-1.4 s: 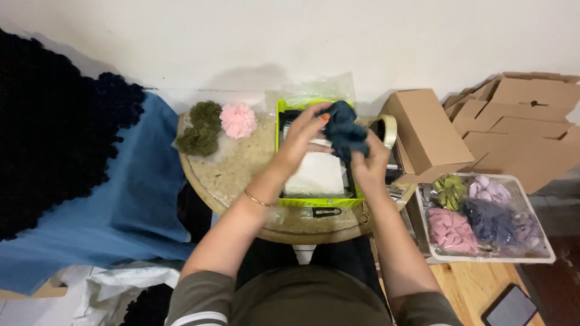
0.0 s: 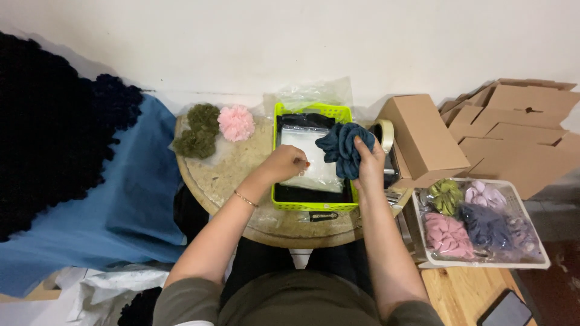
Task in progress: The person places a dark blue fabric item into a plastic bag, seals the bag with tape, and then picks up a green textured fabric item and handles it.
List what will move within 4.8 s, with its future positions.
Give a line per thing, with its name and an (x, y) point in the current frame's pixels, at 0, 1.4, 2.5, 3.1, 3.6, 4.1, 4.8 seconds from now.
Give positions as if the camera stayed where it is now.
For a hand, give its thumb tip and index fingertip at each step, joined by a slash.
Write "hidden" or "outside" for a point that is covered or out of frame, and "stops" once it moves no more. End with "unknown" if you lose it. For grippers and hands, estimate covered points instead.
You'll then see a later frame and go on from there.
dark teal fabric scrunchie: (345, 149) (373, 177) (375, 179) (330, 143) (323, 144) (324, 145) (339, 133)
clear plastic bag: (310, 159) (310, 163) (308, 163) (306, 158) (301, 152) (301, 157) (311, 118)
left hand: (306, 166)/(307, 169) (306, 172)/(306, 167) (311, 131)/(316, 132) (308, 116)/(314, 117) (319, 184)/(322, 145) (310, 122)/(326, 104) (308, 157)/(294, 144)
right hand: (357, 135)/(359, 135) (389, 159)/(389, 156) (387, 163)/(393, 148) (320, 121)/(317, 119) (313, 128)/(311, 121) (314, 126)/(315, 117) (344, 109)/(345, 113)

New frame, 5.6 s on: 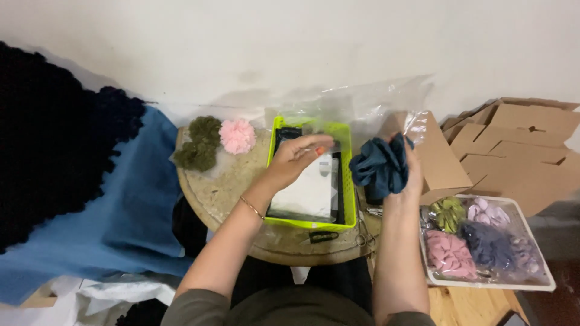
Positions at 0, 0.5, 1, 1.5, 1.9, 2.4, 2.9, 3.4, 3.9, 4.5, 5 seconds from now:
dark teal fabric scrunchie: (381, 167) (385, 213) (349, 224) (340, 215) (342, 218) (382, 231) (366, 174) (355, 189) (356, 203) (360, 199) (353, 199)
clear plastic bag: (372, 110) (317, 150) (330, 186) (319, 196) (320, 191) (332, 165) (328, 185) (338, 192) (339, 196) (347, 198) (351, 197)
left hand: (325, 148)/(333, 137) (311, 179)/(306, 179) (315, 199)/(308, 200) (316, 209)/(329, 188) (314, 200)/(310, 196) (302, 181)/(309, 180) (316, 189)/(322, 193) (323, 197)/(328, 202) (325, 197)/(333, 201) (328, 195)/(334, 198) (322, 194)/(331, 200)
right hand: (395, 137)/(393, 140) (387, 190)/(404, 168) (340, 205)/(330, 197) (333, 195)/(326, 192) (332, 197)/(324, 195) (372, 223)/(380, 190) (359, 161)/(366, 139) (361, 178)/(350, 173) (343, 213)/(345, 196) (365, 213)/(371, 187) (380, 195)/(376, 183)

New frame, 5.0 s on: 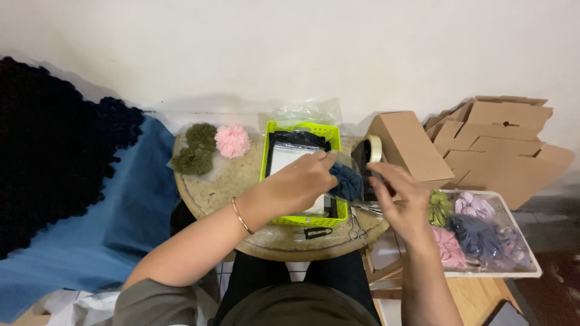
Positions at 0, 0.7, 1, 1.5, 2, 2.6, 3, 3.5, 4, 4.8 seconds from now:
dark teal fabric scrunchie: (345, 183) (342, 185) (333, 190) (339, 191) (342, 195) (336, 197) (328, 202) (323, 197) (326, 202) (316, 208)
clear plastic bag: (343, 182) (341, 183) (335, 187) (338, 188) (342, 192) (340, 190) (333, 195) (330, 185) (330, 199) (326, 203)
left hand: (317, 179)/(326, 186) (314, 187)/(325, 193) (304, 190)/(316, 196) (310, 195)/(323, 202) (327, 201)/(329, 206) (332, 200)/(330, 206) (305, 196)/(312, 199) (302, 187)/(311, 190) (349, 174)/(358, 172) (291, 173)/(305, 171)
right hand: (371, 179)/(366, 167) (359, 180)/(350, 162) (362, 177)/(361, 174) (350, 175)/(345, 169) (346, 178)/(345, 177) (351, 178)/(353, 175) (365, 183)/(359, 177) (340, 211)/(334, 193) (340, 191)/(330, 188) (361, 223)/(342, 208)

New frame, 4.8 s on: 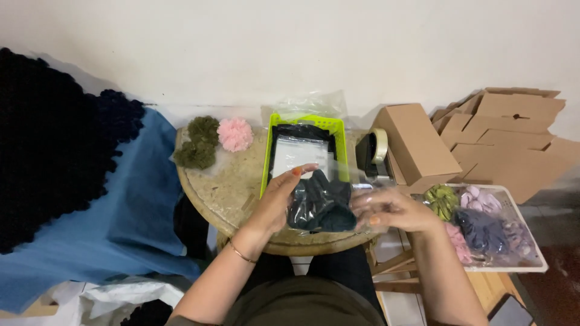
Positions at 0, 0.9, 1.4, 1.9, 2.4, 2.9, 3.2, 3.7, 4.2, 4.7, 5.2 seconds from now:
dark teal fabric scrunchie: (321, 204) (319, 205) (322, 208) (321, 202) (321, 215) (319, 209) (321, 213) (324, 213) (317, 213) (307, 187) (334, 191)
clear plastic bag: (332, 198) (337, 204) (338, 206) (335, 198) (338, 214) (331, 205) (339, 212) (340, 215) (337, 214) (315, 179) (338, 183)
left hand: (295, 168)/(309, 166) (324, 206)/(321, 188) (326, 211)/(321, 197) (319, 198)/(312, 190) (327, 225)/(332, 200) (308, 195)/(309, 193) (309, 183)/(321, 176) (319, 199)/(323, 194) (326, 210)/(327, 194) (297, 189)/(295, 172) (293, 198)/(275, 158)
right hand: (367, 219)/(347, 204) (382, 220)/(348, 204) (381, 205)/(339, 185) (370, 220)/(353, 197) (355, 240)/(336, 218) (370, 218)/(352, 204) (361, 247)/(341, 227) (352, 243)/(340, 230) (360, 245)/(339, 194) (430, 190)/(431, 169) (365, 176)/(354, 172)

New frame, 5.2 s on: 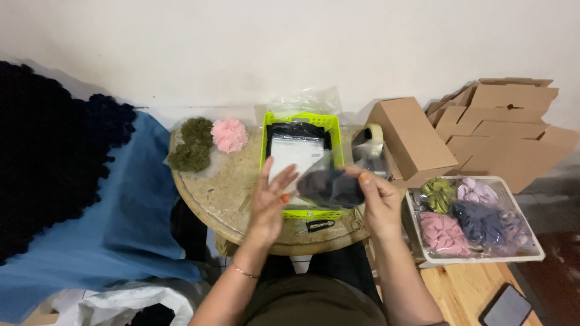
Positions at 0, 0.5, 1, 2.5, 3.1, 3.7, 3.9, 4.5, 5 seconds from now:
dark teal fabric scrunchie: (330, 187) (324, 223) (314, 228) (310, 260) (307, 279) (308, 274) (307, 275) (311, 249) (323, 212)
clear plastic bag: (333, 179) (322, 205) (315, 213) (311, 248) (307, 277) (308, 274) (307, 275) (311, 248) (323, 210)
left hand: (288, 196)/(270, 157) (303, 198)/(306, 196) (292, 198)/(289, 196) (304, 225)/(308, 217) (294, 249)/(297, 237) (272, 258)/(273, 261) (281, 237)/(284, 243) (305, 249)/(272, 191) (326, 243)/(286, 176)
right hand: (360, 171)/(349, 168) (369, 190)/(340, 180) (368, 193)/(350, 194) (320, 233)/(323, 216) (325, 251)/(316, 245) (338, 252)/(323, 266) (339, 252)/(327, 267) (334, 263)/(354, 197) (331, 225)/(361, 178)

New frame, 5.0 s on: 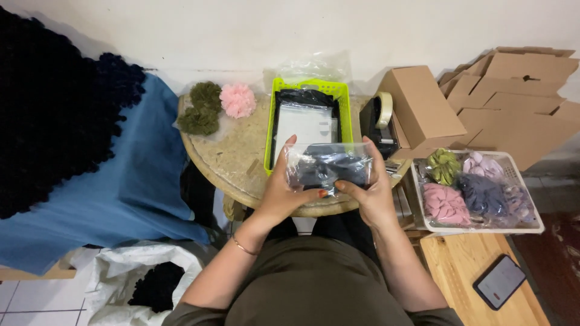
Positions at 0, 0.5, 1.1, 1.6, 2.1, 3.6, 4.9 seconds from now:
dark teal fabric scrunchie: (330, 169) (326, 176) (327, 151) (308, 173) (302, 173) (480, 180) (479, 175)
clear plastic bag: (330, 168) (326, 174) (325, 148) (308, 173) (302, 171) (480, 180) (479, 175)
left hand: (332, 194)/(294, 133) (298, 173)/(294, 157) (289, 162)/(290, 150) (301, 163)/(304, 161) (297, 156)/(302, 168) (317, 184)/(305, 166) (299, 166)/(310, 161)
right hand: (337, 184)/(368, 139) (329, 190)/(355, 150) (339, 171)/(341, 171) (298, 212)/(304, 170) (292, 215)/(298, 170) (481, 188)/(505, 170) (316, 157)/(311, 157)

